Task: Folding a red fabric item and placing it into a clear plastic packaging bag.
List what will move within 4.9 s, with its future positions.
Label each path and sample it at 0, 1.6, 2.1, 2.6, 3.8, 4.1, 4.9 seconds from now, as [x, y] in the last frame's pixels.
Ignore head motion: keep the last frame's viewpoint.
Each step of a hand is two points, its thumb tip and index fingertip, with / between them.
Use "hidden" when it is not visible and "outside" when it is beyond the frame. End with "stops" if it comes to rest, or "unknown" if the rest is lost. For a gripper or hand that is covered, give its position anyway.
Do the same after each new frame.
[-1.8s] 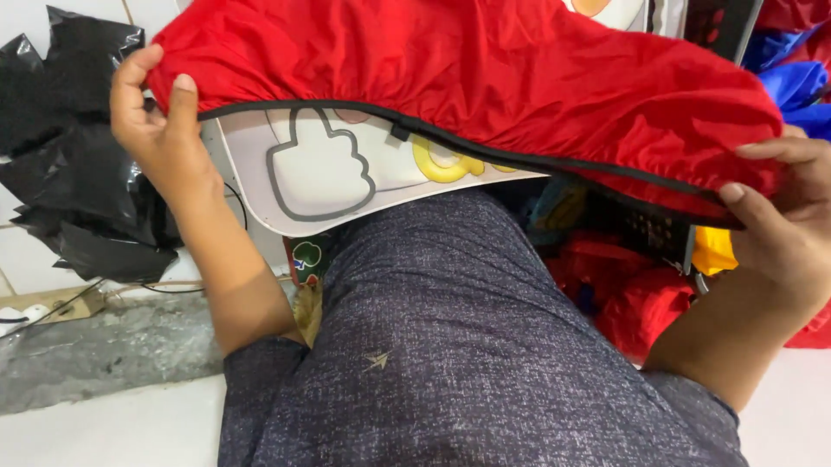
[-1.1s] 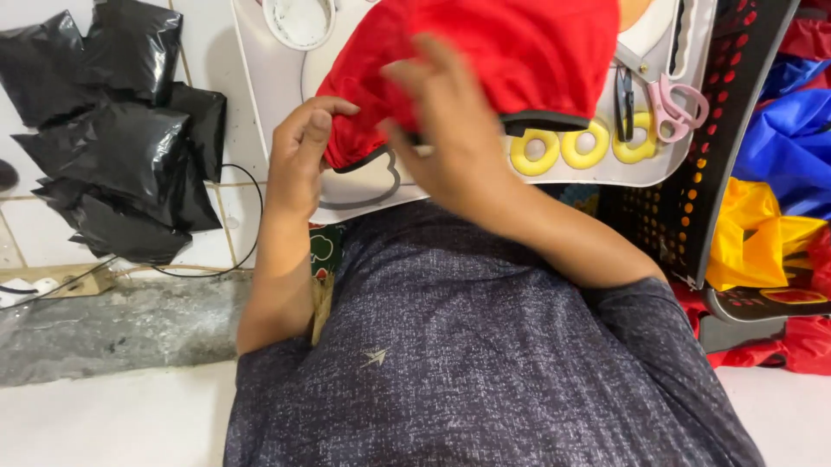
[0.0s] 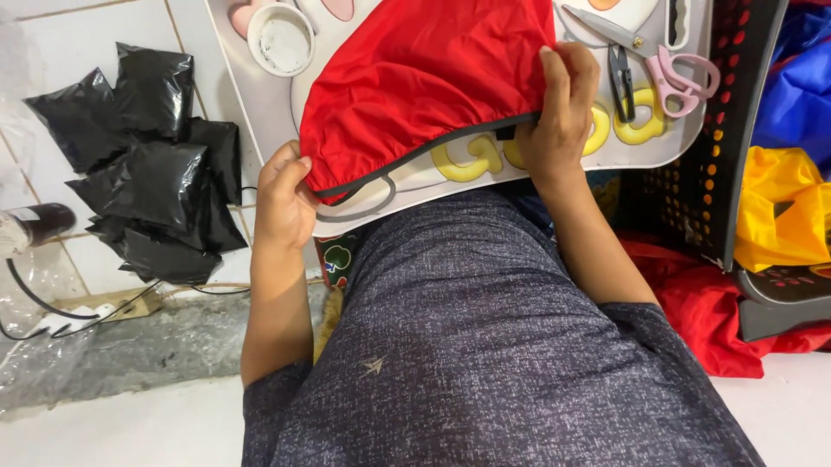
red fabric cover with black trim: [428, 80] [370, 35] [366, 32] [413, 56] [435, 44] [442, 34] [441, 13]
right hand: [554, 95]/[545, 54] outside [407, 51]/outside [454, 67]/[442, 23] [487, 136]/[471, 88] [451, 177]/[460, 125] [487, 64]/[508, 28]

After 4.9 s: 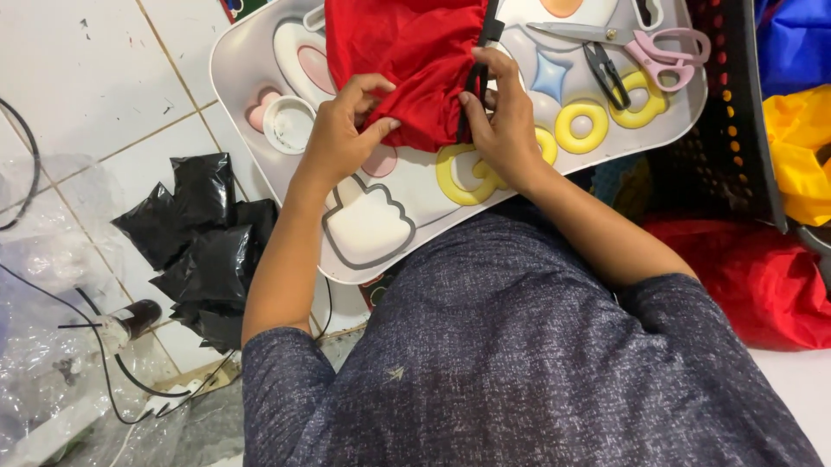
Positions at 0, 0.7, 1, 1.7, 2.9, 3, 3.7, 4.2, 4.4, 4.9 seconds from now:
red fabric cover with black trim: [413, 62] [405, 63] [405, 65] [408, 66] [394, 100] [395, 99] [396, 123] [401, 111] [401, 103] [413, 96]
left hand: [398, 121]/[394, 89] [382, 136]/[381, 96] [362, 135]/[376, 96] [356, 136]/[368, 101] [330, 190]/[306, 144] [319, 190]/[308, 147] [340, 203]/[306, 159] [321, 204]/[309, 160] [302, 174]/[287, 135] [366, 116]/[360, 112]
right hand: [467, 92]/[476, 57] [452, 119]/[469, 77] [441, 124]/[449, 84] [439, 122]/[447, 87] [459, 108]/[459, 69] [459, 122]/[463, 83] [400, 165]/[398, 97] [372, 223]/[360, 171] [382, 180]/[369, 162] [394, 162]/[411, 109]

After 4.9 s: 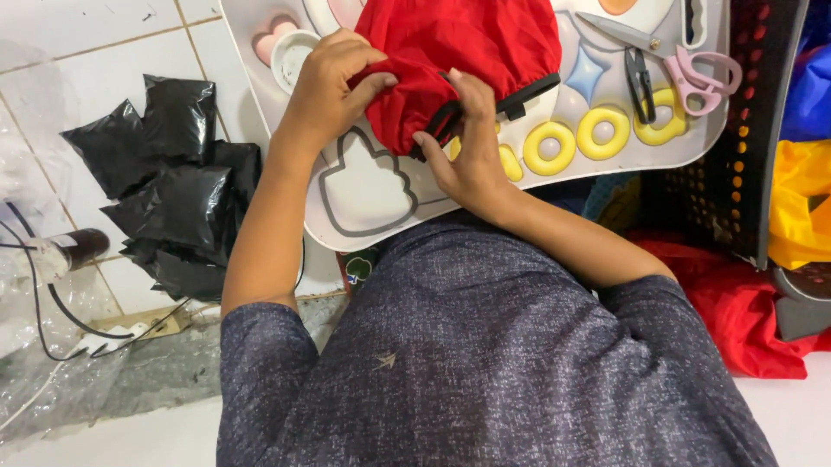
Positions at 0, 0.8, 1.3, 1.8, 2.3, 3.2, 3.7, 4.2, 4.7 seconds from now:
red fabric cover with black trim: [454, 62] [466, 45] [467, 35] [431, 63] [428, 53] [420, 54] [424, 45] [423, 44] [428, 36]
left hand: [399, 73]/[391, 68] [376, 21]/[378, 21] [388, 76]/[405, 74] [403, 153]/[417, 79] [381, 38]/[378, 45] [374, 23]/[368, 24] [376, 0]/outside outside [453, 117]/[457, 62]
right hand: [417, 130]/[454, 76] [405, 172]/[438, 96] [432, 152]/[438, 83] [463, 143]/[464, 115] [468, 90]/[499, 51] [481, 50]/[509, 38] [491, 47]/[499, 18] [465, 86]/[483, 46] [464, 102]/[482, 61]

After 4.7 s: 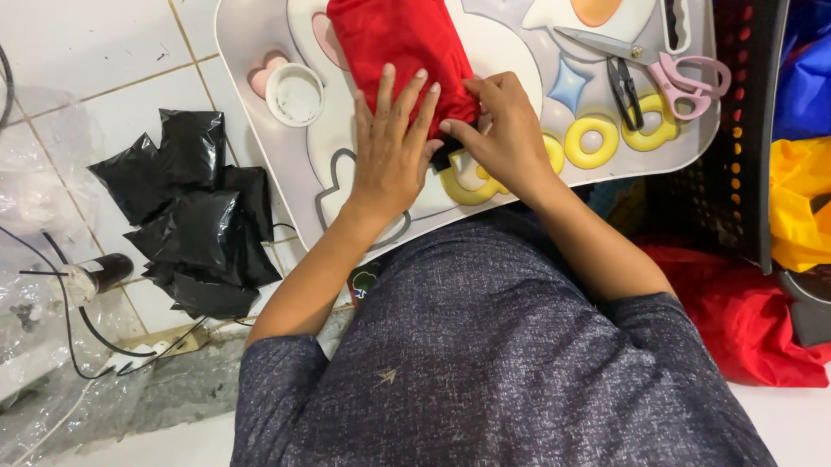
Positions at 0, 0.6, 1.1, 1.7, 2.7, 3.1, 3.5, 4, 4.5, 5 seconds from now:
red fabric cover with black trim: [409, 65] [413, 69] [424, 71] [431, 72] [442, 51] [442, 51] [442, 51] [442, 51] [442, 51] [436, 68]
left hand: [439, 138]/[436, 88] [448, 149]/[437, 85] [441, 140]/[430, 87] [437, 156]/[429, 93] [441, 154]/[428, 93] [435, 138]/[405, 78] [436, 128]/[391, 71] [439, 135]/[394, 80] [440, 137]/[393, 83] [427, 178]/[416, 123]
right hand: [447, 124]/[462, 84] [448, 111]/[448, 105] [444, 121]/[455, 102] [490, 11]/outside [411, 72]/[397, 17] [411, 63]/[401, 6] [411, 55]/outside [404, 70]/[393, 8] [415, 120]/[396, 62] [434, 169]/[427, 134]

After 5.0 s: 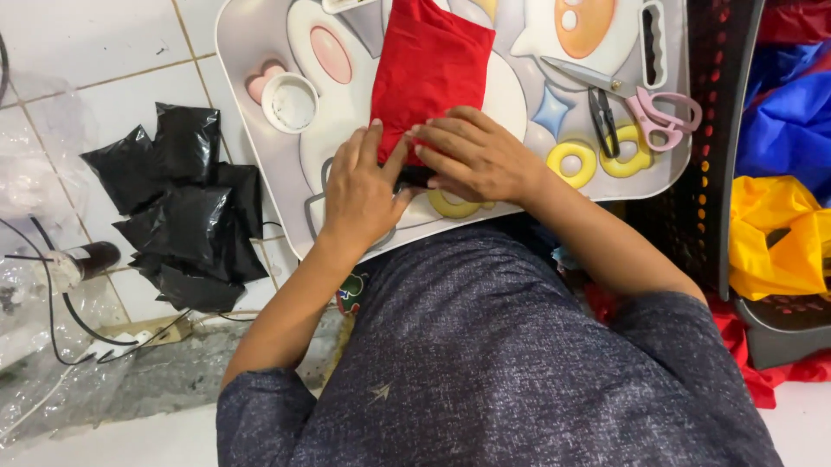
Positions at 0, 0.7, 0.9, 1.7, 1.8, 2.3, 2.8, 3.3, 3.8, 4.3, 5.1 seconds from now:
red fabric cover with black trim: [428, 88] [426, 88] [424, 91] [423, 73] [424, 73] [423, 69] [422, 60] [417, 59] [422, 73] [414, 90] [420, 91]
left hand: [416, 191]/[407, 139] [416, 185]/[410, 136] [415, 170]/[404, 134] [408, 76]/[403, 42] [410, 69]/[402, 37] [415, 59]/[390, 47] [405, 57]/[393, 39] [415, 133]/[396, 43] [387, 48]/[382, 41] [415, 94]/[347, 57] [432, 120]/[416, 65]
right hand: [421, 185]/[416, 152] [431, 196]/[419, 143] [427, 173]/[421, 140] [437, 80]/[438, 71] [439, 75]/[442, 58] [445, 61]/[467, 46] [416, 111]/[419, 47] [415, 118]/[417, 40] [448, 71]/[462, 37] [447, 85]/[480, 28] [410, 127]/[413, 58]

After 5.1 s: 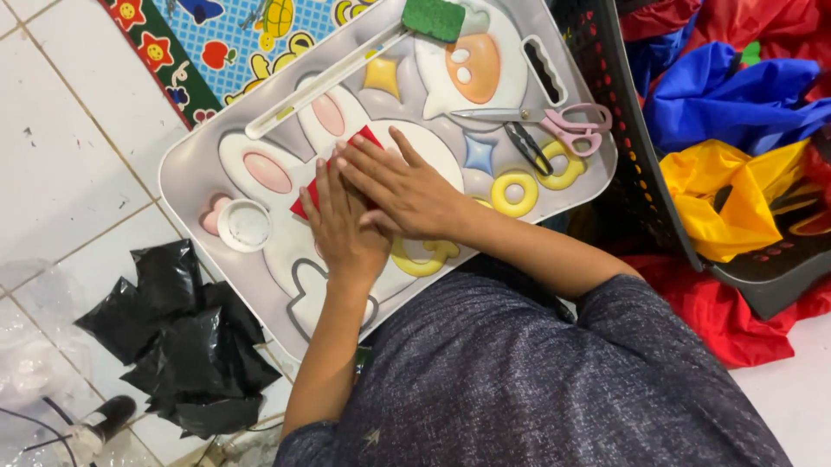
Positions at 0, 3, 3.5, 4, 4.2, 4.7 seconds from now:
clear plastic packaging bag: hidden hidden hidden [340, 160] [345, 226] [347, 241]
left hand: [380, 199]/[348, 160] [390, 190]/[368, 173] [393, 192]/[371, 164] [378, 210]/[386, 176] [413, 215]/[384, 178] [329, 313]/[344, 302]

